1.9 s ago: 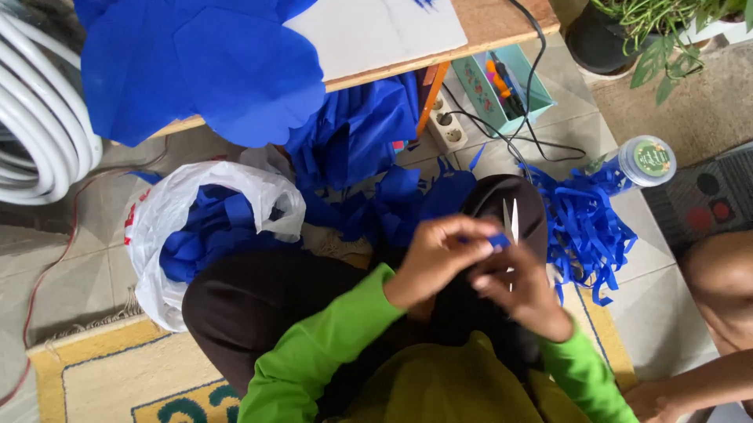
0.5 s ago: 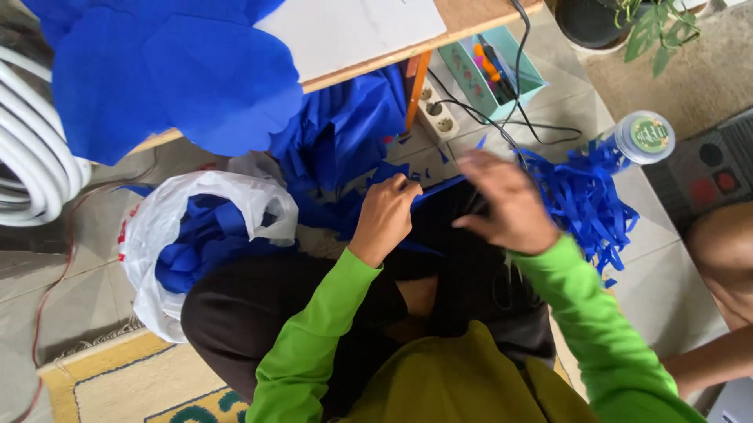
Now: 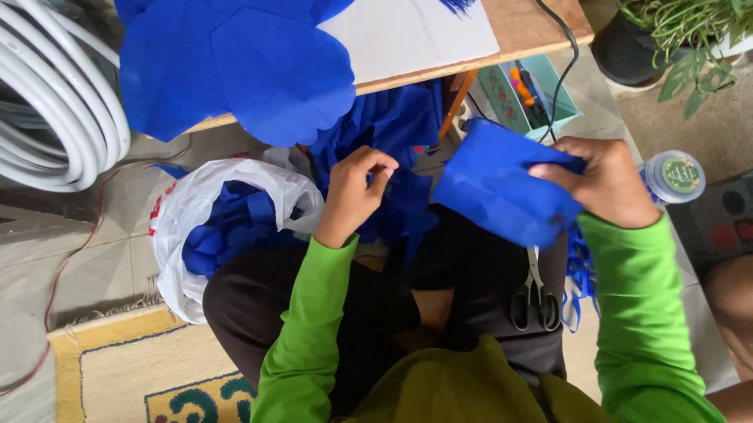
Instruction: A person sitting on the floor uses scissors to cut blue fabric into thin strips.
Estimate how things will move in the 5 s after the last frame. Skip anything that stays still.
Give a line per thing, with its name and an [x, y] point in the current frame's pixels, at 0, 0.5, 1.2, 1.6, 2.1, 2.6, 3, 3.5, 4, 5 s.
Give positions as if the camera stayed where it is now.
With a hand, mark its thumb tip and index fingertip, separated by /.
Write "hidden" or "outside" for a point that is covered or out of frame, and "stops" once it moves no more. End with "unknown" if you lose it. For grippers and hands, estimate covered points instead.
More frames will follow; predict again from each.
black-handled scissors: [534, 282] [534, 282] [534, 282] [534, 282] [534, 282] [534, 282] [530, 275] [503, 274] [427, 252] [435, 241]
rectangular blue fabric piece: [508, 186] [498, 239] [477, 210] [472, 200] [465, 184] [453, 162] [434, 149] [418, 154] [409, 173] [418, 169]
left hand: [386, 168]/[395, 169] [451, 217]/[477, 190] [424, 182]/[411, 169] [406, 165]/[403, 170] [459, 198]/[442, 150] [438, 184]/[437, 151] [435, 187]/[414, 145] [424, 183]/[413, 157] [430, 181]/[405, 149] [450, 194]/[425, 165]
right hand: [531, 172]/[536, 166] [504, 207]/[515, 210] [550, 193]/[551, 181] [559, 179]/[561, 174] [489, 185]/[496, 195] [513, 271]/[526, 258] [517, 313]/[539, 286] [498, 308]/[514, 260] [439, 308]/[447, 240] [444, 284]/[452, 234]

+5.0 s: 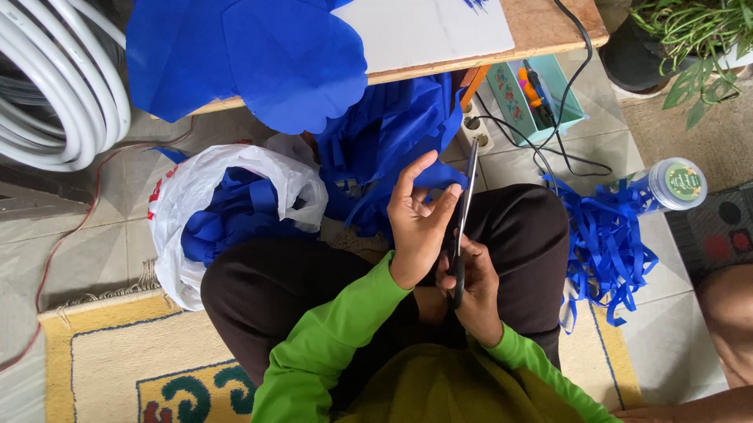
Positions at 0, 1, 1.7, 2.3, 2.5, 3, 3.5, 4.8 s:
black-handled scissors: [460, 235] [464, 258] [462, 258] [464, 251] [461, 246] [457, 244] [463, 250] [467, 241]
rectangular blue fabric piece: [426, 165] [428, 162] [436, 163] [443, 167] [455, 172] [466, 178] stops
left hand: [458, 191]/[434, 160] [431, 199]/[434, 144] [435, 204]/[441, 149] [437, 205]/[446, 156] [442, 212]/[455, 160] [447, 216]/[455, 153] [448, 218]/[456, 154] [450, 205]/[454, 154]
right hand: [447, 281]/[456, 232] [490, 306]/[478, 266] [483, 300]/[477, 262] [483, 300]/[476, 264] [481, 297]/[472, 263] [479, 299]/[471, 262] stops

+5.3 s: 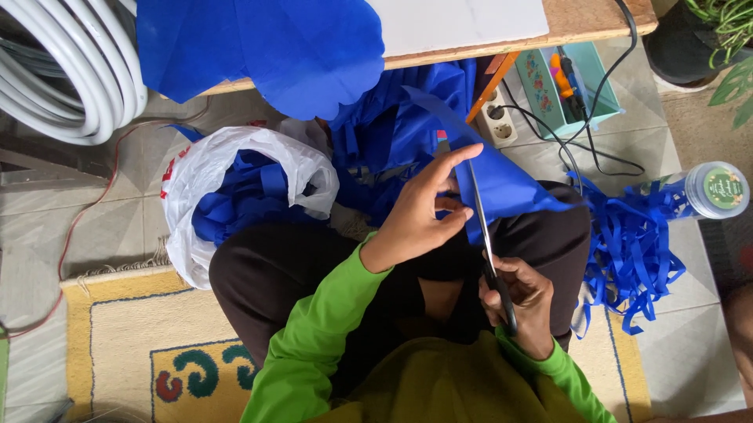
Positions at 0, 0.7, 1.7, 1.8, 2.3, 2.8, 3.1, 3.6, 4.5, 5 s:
rectangular blue fabric piece: [494, 176] [497, 175] [489, 183] [489, 182] [489, 175] [491, 170] [493, 169] [461, 164] [477, 169] [488, 173]
left hand: [470, 208]/[482, 149] [472, 212]/[475, 138] [466, 205]/[473, 153] [466, 205]/[472, 152] [469, 203]/[473, 151] [480, 218]/[480, 145] [482, 220]/[481, 141] [456, 178]/[457, 144] [472, 201]/[475, 145] [483, 215]/[483, 145]

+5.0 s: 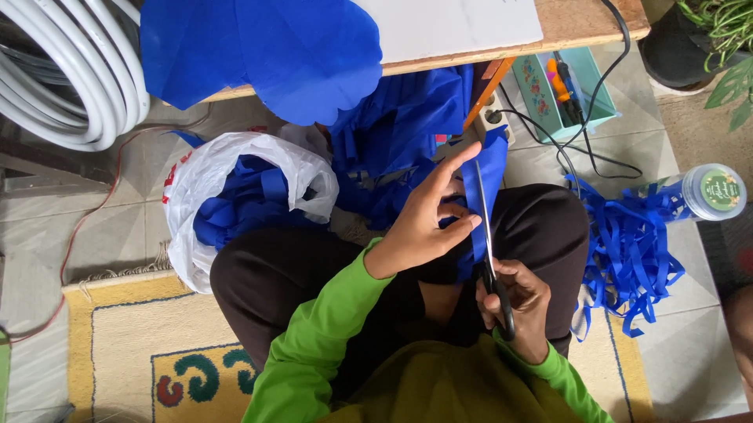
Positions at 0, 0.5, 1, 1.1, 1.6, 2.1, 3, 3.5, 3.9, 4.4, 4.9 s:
black-handled scissors: [491, 258] [489, 258] [480, 261] [480, 261] [489, 260] [488, 260] [501, 259] [574, 235] [558, 259] [559, 269] [559, 269]
rectangular blue fabric piece: [485, 176] [485, 176] [458, 194] [455, 188] [472, 183] [464, 188] [458, 176] [443, 164] [443, 164] [443, 164] [439, 190]
thin blue fabric strip: hidden hidden hidden hidden hidden hidden [480, 224] [467, 207] [470, 204] [536, 206] hidden
left hand: [480, 217]/[479, 148] [479, 216]/[479, 144] [455, 178]/[456, 184] [457, 178]/[458, 186] [471, 192]/[465, 204] [470, 192]/[466, 199] [483, 205]/[471, 218] [458, 178]/[455, 191] [463, 184]/[459, 186] [451, 167]/[451, 158] [412, 191]/[410, 188]
right hand: [489, 301]/[489, 266] [482, 299]/[486, 267] [480, 302]/[482, 266] [482, 303]/[480, 265] [491, 306]/[485, 265] [488, 306]/[486, 268] [498, 306]/[491, 266] [559, 257]/[596, 235] [541, 278]/[561, 263] [548, 235]/[548, 236] [625, 244]/[653, 224]

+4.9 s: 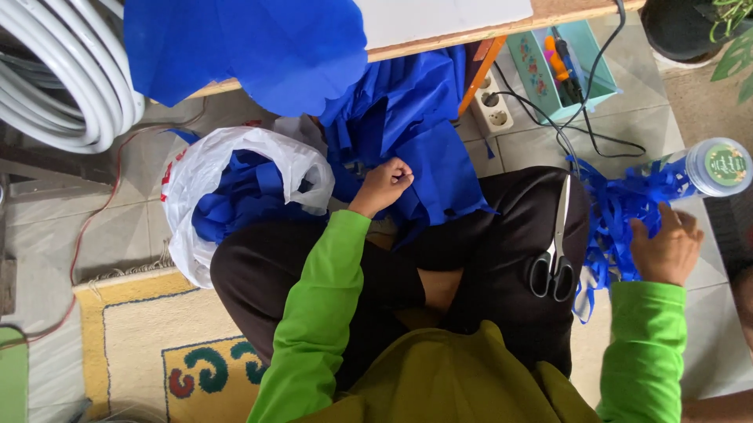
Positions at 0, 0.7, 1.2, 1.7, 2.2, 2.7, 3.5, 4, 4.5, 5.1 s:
rectangular blue fabric piece: [438, 176] [482, 157] [426, 124] [477, 175] [499, 180] [526, 113] [406, 157] [437, 141] [453, 162] [552, 174]
left hand: [411, 179]/[409, 176] [447, 167]/[444, 145] [403, 145]/[386, 101] [433, 180]/[455, 139] [437, 184]/[466, 147] [456, 177]/[463, 149] [484, 245]/[503, 174] [411, 169]/[442, 137] [436, 190]/[447, 181] [466, 220]/[478, 189]
right hand: [633, 223]/[661, 202] [542, 214]/[546, 184] [544, 200]/[476, 181] [578, 154]/[510, 161] [564, 150]/[578, 129] [581, 113]/[592, 97] [440, 225]/[422, 224] [498, 195]/[478, 196] [555, 189]/[507, 167] [629, 148]/[613, 121]

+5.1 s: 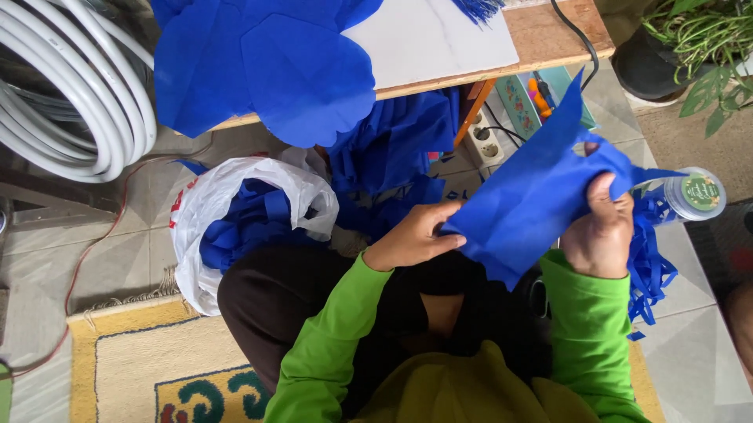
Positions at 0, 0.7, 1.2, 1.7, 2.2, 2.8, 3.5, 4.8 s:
black-handled scissors: [538, 296] [538, 296] [553, 270] [485, 290] [469, 266] [470, 260] [473, 262] [479, 260]
rectangular blue fabric piece: [541, 194] [453, 131] [431, 123] [428, 128] [435, 126] [444, 131] [450, 134] [455, 141]
left hand: [465, 239]/[474, 211] [437, 203]/[448, 164] [432, 193]/[432, 156] [433, 194]/[427, 155] [443, 204]/[440, 161] [446, 206]/[444, 162] [449, 210]/[448, 161] [464, 224]/[458, 163]
right hand: [606, 172]/[591, 149] [539, 227]/[553, 198] [544, 306]/[556, 273] [497, 340]/[496, 279] [488, 316]/[473, 267] [489, 313]/[478, 269] [485, 309]/[479, 270] [486, 306]/[484, 267]

